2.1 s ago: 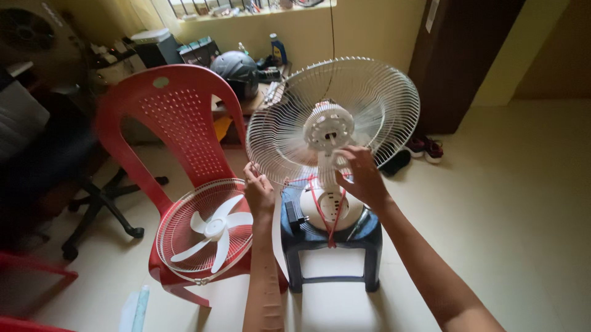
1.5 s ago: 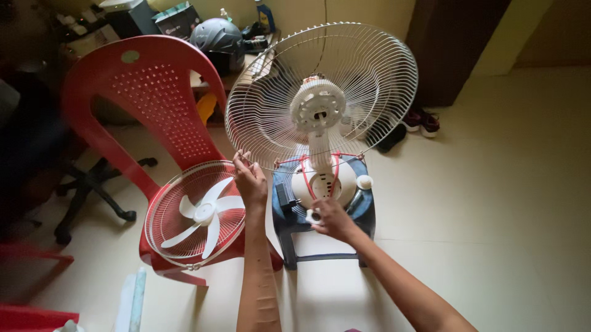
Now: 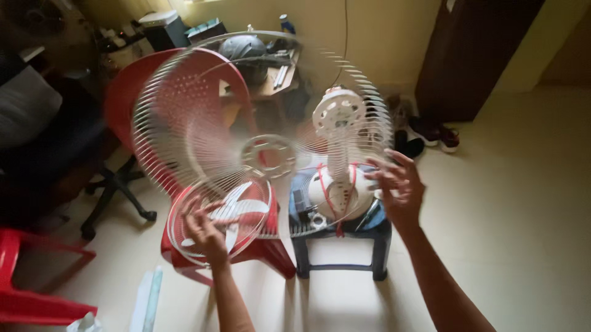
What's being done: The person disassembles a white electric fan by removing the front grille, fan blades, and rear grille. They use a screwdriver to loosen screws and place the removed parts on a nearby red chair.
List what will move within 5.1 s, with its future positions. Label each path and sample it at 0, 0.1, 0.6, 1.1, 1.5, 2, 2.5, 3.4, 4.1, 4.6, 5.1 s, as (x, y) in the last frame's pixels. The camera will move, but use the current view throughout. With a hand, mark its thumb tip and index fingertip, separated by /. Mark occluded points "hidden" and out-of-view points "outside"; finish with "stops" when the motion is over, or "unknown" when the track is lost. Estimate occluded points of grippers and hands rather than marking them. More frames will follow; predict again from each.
white wire rear fan grille: (266, 152) (237, 169) (234, 225) (226, 220) (228, 214) (222, 207) stops
left hand: (199, 211)/(198, 198) (174, 232)/(178, 220) (193, 284)/(205, 288) (209, 262)/(217, 268) (210, 255)/(195, 272) (250, 182)/(237, 166) (330, 111)/(335, 87) (318, 124)/(325, 92) (322, 124)/(317, 104) (320, 116)/(314, 105) (326, 122)/(313, 106)
right hand: (377, 174)/(388, 153) (344, 184)/(350, 166) (278, 235)/(284, 216) (279, 246)/(284, 217) (306, 219)/(313, 199) (347, 149)/(358, 123) (341, 136)/(342, 114) (347, 101)/(351, 91) (349, 119)/(362, 101) stops

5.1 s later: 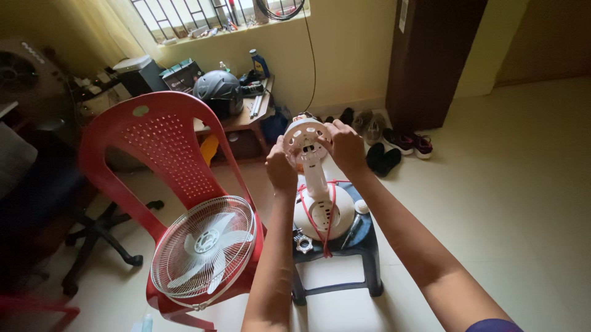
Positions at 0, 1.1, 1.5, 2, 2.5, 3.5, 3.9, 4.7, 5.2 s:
left hand: (295, 148)/(281, 135) (282, 267)/(277, 275) (283, 272)/(283, 271) (295, 281)/(297, 269) (308, 282)/(298, 254) (309, 277)/(296, 254) (303, 266)/(298, 254) (285, 256)/(281, 250) (264, 266)/(267, 264)
right hand: (316, 140)/(325, 125) (330, 243)/(328, 243) (329, 258)/(329, 255) (338, 258)/(329, 252) (344, 258)/(343, 239) (326, 257)/(319, 221) (323, 248)/(321, 219) (324, 236)/(328, 224) (328, 238)/(330, 229)

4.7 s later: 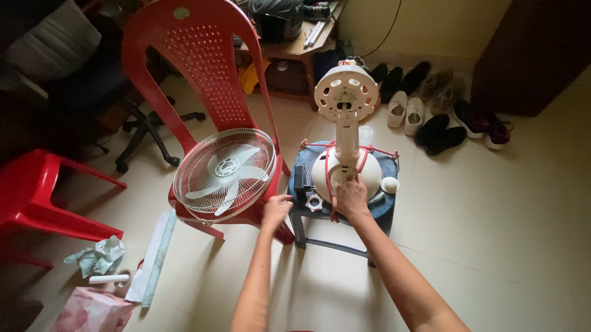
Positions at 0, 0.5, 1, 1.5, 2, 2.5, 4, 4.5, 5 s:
white wire rear fan grille: (226, 168) (226, 168) (226, 168) (223, 166) (219, 164) (199, 128) (345, 92) (348, 87) (348, 87)
left hand: (291, 202)/(290, 196) (268, 205)/(271, 204) (239, 192)/(244, 195) (217, 190)/(223, 197) (211, 212)/(216, 211) (189, 227)/(184, 207) (241, 80)/(252, 77) (244, 76)/(258, 74) (247, 77)/(259, 71)
right hand: (333, 198)/(341, 188) (337, 200)/(343, 192) (335, 204)/(340, 194) (334, 201)/(338, 192) (332, 200)/(341, 189) (329, 161)/(317, 159) (420, 126)/(416, 124) (423, 116)/(418, 114) (421, 116)/(417, 116)

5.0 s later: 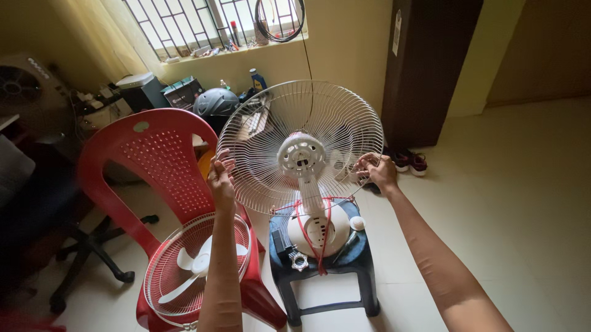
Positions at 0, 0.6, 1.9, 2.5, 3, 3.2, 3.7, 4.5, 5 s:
left hand: (218, 164)/(226, 158) (220, 163)/(218, 151) (302, 173)/(284, 156) (304, 173)/(288, 161) (301, 171)/(289, 160) (290, 168)/(293, 154) (290, 159)/(291, 152) (295, 167)/(294, 154) (293, 164)/(293, 156)
right hand: (363, 161)/(360, 161) (364, 162)/(360, 162) (362, 164)/(359, 166) (338, 161)/(343, 153) (307, 149)/(312, 150) (306, 147)/(313, 149) (307, 149)/(312, 149) (317, 161)/(313, 151) (303, 272)/(300, 264)

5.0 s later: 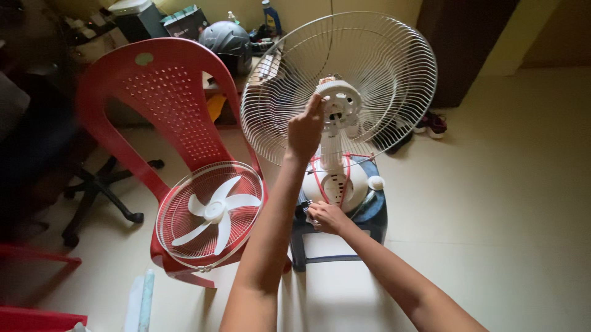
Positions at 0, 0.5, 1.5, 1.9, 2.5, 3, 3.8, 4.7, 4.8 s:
white plastic lock nut: (312, 215) (349, 171) (338, 120) (339, 114) stops
right hand: (314, 224)/(312, 215) (332, 175)/(345, 156) (329, 127)/(339, 105) (331, 122)/(339, 99) (328, 120)/(342, 100) (332, 121)/(346, 98) (327, 118)/(352, 105) (326, 118)/(349, 103) (325, 113)/(349, 102)

